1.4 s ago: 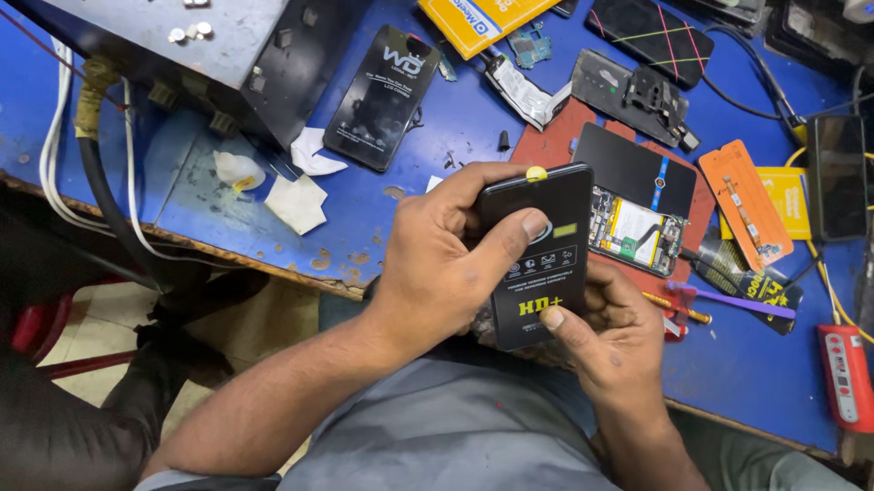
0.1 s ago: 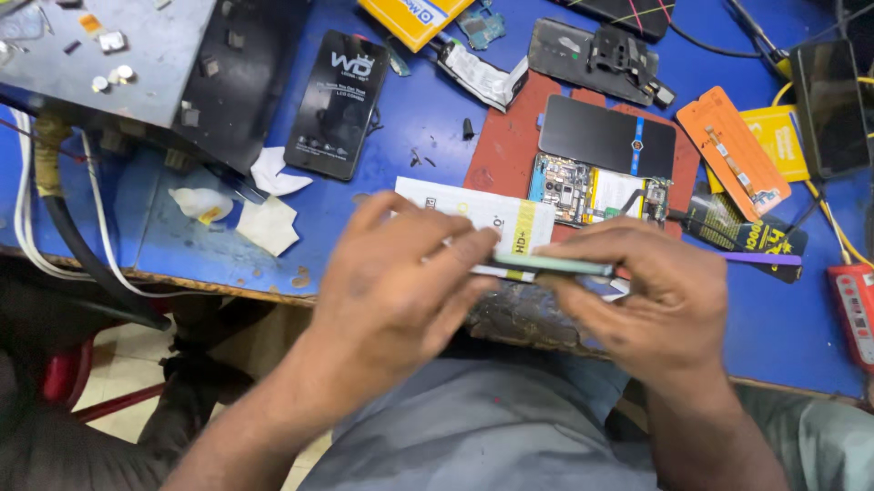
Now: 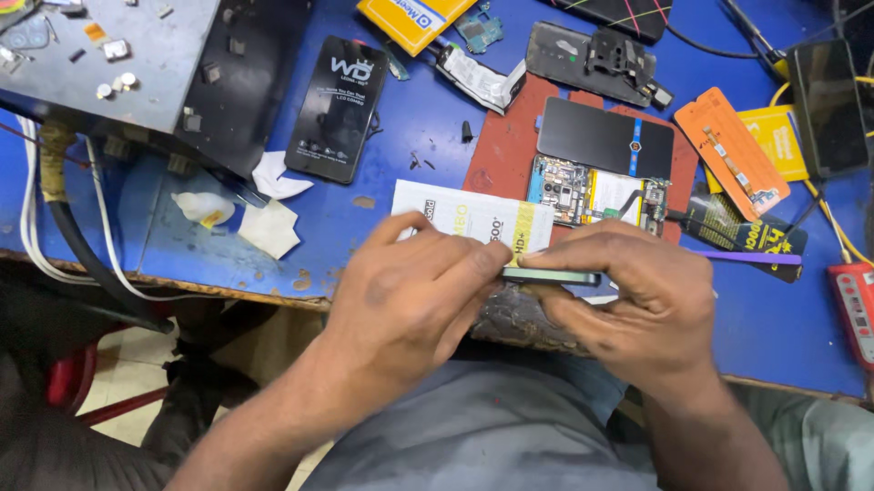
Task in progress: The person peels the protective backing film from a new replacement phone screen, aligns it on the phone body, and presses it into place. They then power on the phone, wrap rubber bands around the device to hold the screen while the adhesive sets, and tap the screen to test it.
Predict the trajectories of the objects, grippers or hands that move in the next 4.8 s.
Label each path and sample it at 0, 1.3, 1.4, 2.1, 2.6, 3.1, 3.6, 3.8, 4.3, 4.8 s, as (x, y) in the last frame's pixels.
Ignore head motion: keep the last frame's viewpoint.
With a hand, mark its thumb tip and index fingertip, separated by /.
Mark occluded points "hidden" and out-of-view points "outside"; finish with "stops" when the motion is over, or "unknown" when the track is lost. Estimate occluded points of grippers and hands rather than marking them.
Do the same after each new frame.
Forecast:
smartphone with HD+ printed screen film: (505, 271) (509, 285) (507, 286) (411, 314) (381, 332) (369, 325) (357, 315) (376, 306) (313, 303) (444, 346)
left hand: (481, 290)/(496, 255) (493, 274)/(492, 245) (489, 275)/(489, 245) (424, 293)/(439, 258) (411, 299)/(423, 290) (380, 302)/(404, 269) (359, 283)/(377, 246) (356, 282)/(370, 244) (313, 278)/(326, 232) (457, 383)/(462, 275)
right hand: (545, 289)/(553, 258) (545, 277)/(549, 243) (543, 280)/(546, 246) (481, 266)/(466, 241) (407, 326)/(340, 288) (497, 271)/(452, 252) (461, 296)/(419, 263) (459, 291)/(415, 259) (523, 285)/(523, 269) (460, 358)/(453, 324)

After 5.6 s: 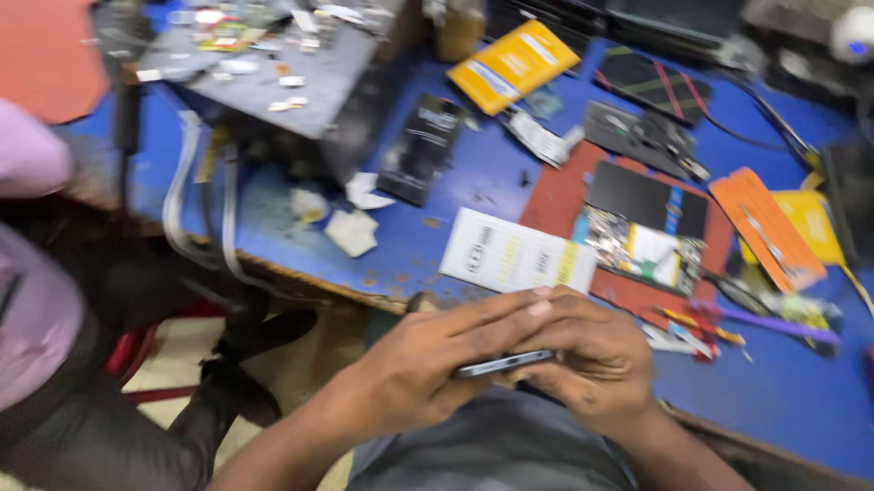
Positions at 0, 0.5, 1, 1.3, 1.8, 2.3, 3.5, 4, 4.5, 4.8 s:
smartphone with HD+ printed screen film: (505, 364) (300, 332) (197, 356) (195, 298) (195, 235) (206, 230) (203, 229) (199, 232) (191, 241) (195, 227)
thin red-brown wire lead: hidden hidden hidden (160, 126) (160, 121) (163, 118) hidden (185, 113) (200, 120) (200, 121)
left hand: (506, 380)/(540, 309) (317, 326)/(319, 290) (207, 336)/(204, 303) (202, 279)/(196, 247) (207, 229)/(198, 198) (222, 226)/(208, 198) (218, 223)/(199, 198) (210, 243)/(192, 203) (207, 238)/(181, 197) (212, 224)/(180, 184)
right hand: (518, 372)/(517, 349) (347, 225)/(330, 207) (168, 186)/(156, 178) (192, 180)/(171, 175) (202, 175)/(183, 169) (208, 180)/(182, 172) (209, 189)/(177, 180) (230, 164)/(209, 165) (231, 171)/(219, 163) (231, 182)/(222, 170)

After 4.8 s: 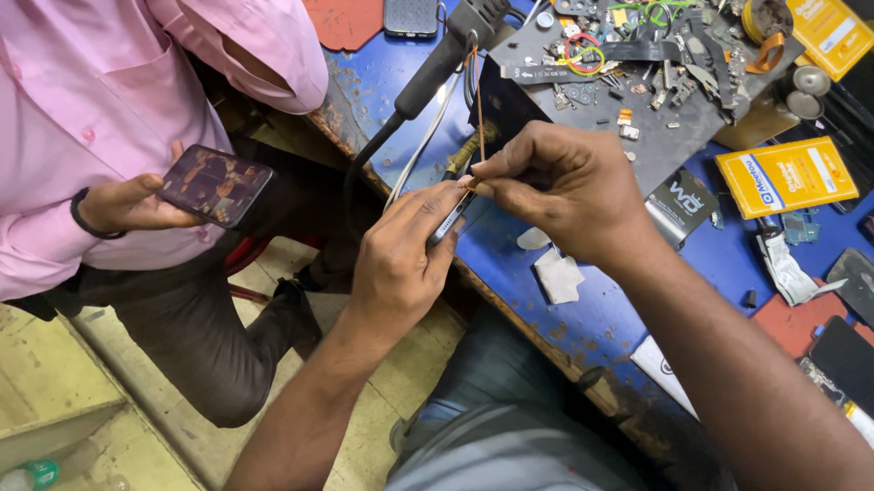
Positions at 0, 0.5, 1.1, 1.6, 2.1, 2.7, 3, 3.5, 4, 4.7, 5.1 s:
smartphone with HD+ printed screen film: (448, 221) (443, 220) (450, 327) (529, 432) (627, 387) (707, 487) (716, 483) (728, 426) (768, 430) (767, 443) (759, 443)
left hand: (458, 221)/(463, 179) (453, 220)/(454, 175) (470, 318)/(480, 284) (533, 433)/(577, 396) (579, 388)/(587, 356) (690, 473)/(699, 443) (704, 464)/(716, 438) (752, 403)/(768, 342) (861, 436)/outside (854, 431)/(864, 379) (847, 434)/(864, 383)
right hand: (491, 189)/(493, 176) (484, 186)/(486, 177) (521, 224)/(502, 193) (544, 426)/(547, 392) (708, 419)/(721, 413) outside/(736, 475) outside/(742, 468) (719, 484)/(760, 406) (717, 476)/(757, 427) outside/(736, 431) (719, 490)/(732, 428)

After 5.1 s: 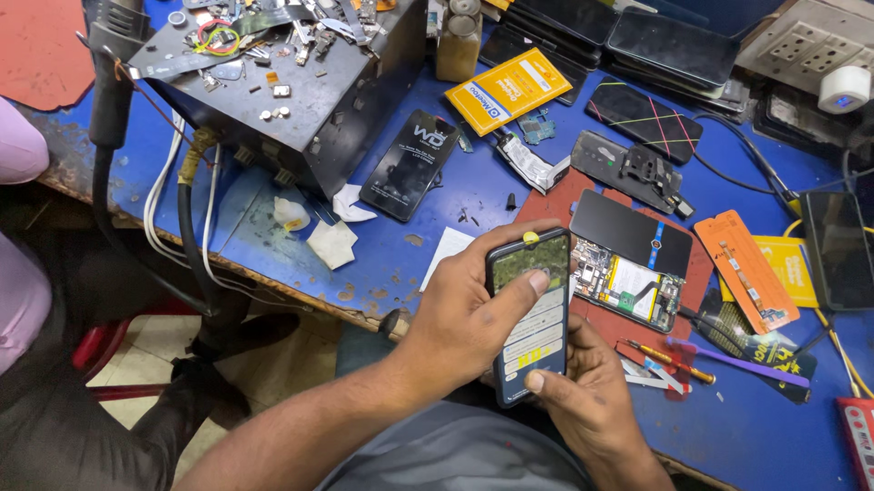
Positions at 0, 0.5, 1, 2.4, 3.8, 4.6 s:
smartphone with HD+ printed screen film: (529, 319) (537, 315) (506, 343) (499, 352) (421, 315) (411, 342)
left hand: (540, 278)/(553, 232) (517, 281)/(526, 255) (447, 312)/(456, 306) (468, 290)/(440, 297) (362, 316)/(356, 293) (418, 356)/(411, 258)
right hand: (534, 377)/(539, 318) (540, 372)/(554, 323) (533, 388)/(536, 340) (539, 386)/(535, 336) (494, 335)/(493, 305) (417, 353)/(402, 325)

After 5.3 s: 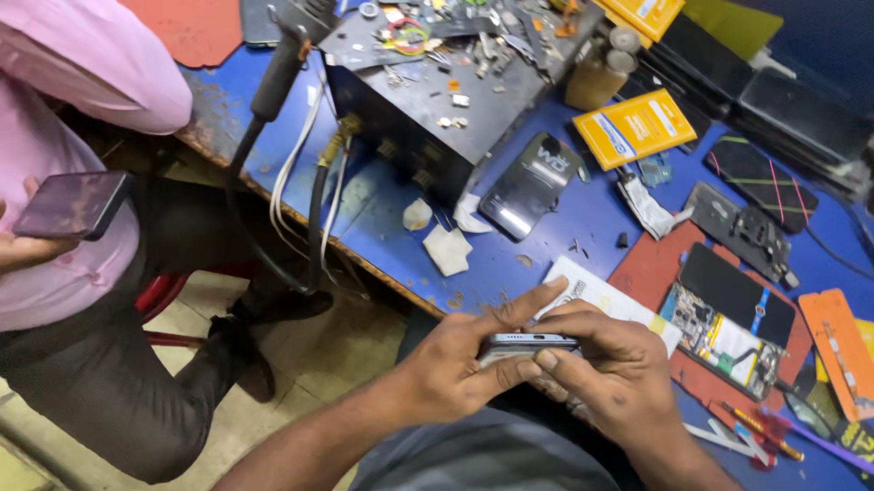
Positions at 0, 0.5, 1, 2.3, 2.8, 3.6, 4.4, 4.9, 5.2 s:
smartphone with HD+ printed screen film: (530, 349) (450, 327) (410, 307) (494, 380) (488, 355) (550, 387) (536, 297) (500, 328) (484, 298)
yellow-green rubber band: hidden hidden (444, 2) (620, 347) (516, 337) (654, 321) (548, 296) (499, 293) (490, 316)
left hand: (537, 366)/(554, 280) (461, 317)/(483, 284) (421, 290)/(443, 259) (516, 367)/(532, 334) (502, 333)/(486, 319) (570, 392)/(575, 364) (550, 335)/(513, 245) (488, 352)/(532, 258) (521, 322)/(467, 233)
right hand: (542, 359)/(531, 333) (477, 50)/(472, 28) (469, 8)/(475, 1) (620, 356)/(604, 324) (514, 399)/(511, 355) (659, 363)/(646, 342) (540, 345)/(566, 284) (539, 346)/(531, 327) (504, 342)/(519, 323)

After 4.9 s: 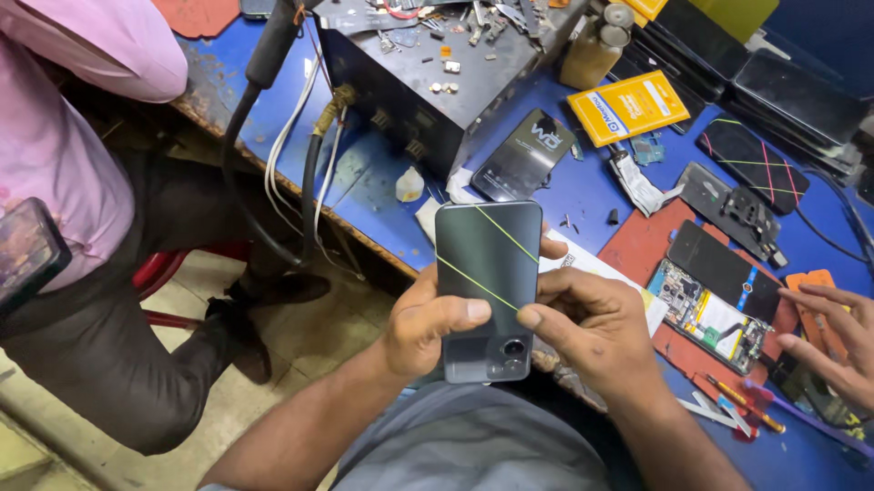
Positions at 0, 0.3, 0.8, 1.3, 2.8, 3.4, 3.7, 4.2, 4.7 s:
smartphone with HD+ printed screen film: (488, 292) (471, 259) (451, 262) (459, 244) (483, 280) (518, 307) (513, 308) (492, 311) (424, 298)
yellow-green rubber band: (489, 262) (478, 280) (466, 261) (470, 260) (478, 258) (518, 297) (515, 298) (483, 310) (419, 296)
left hand: (473, 308)/(520, 222) (506, 281)/(456, 197) (419, 211)/(473, 192) (482, 258)/(486, 219) (457, 261)/(527, 257) (511, 276)/(511, 242) (503, 268)/(504, 247) (442, 315)/(467, 268) (417, 329)/(443, 300)
right hand: (527, 313)/(520, 295) (492, 307)/(506, 286) (486, 325)/(494, 298) (466, 357)/(482, 331) (515, 320)/(534, 299) (529, 310)/(524, 271) (524, 317)/(521, 283) (532, 323)/(511, 281) (419, 121)/(407, 92)

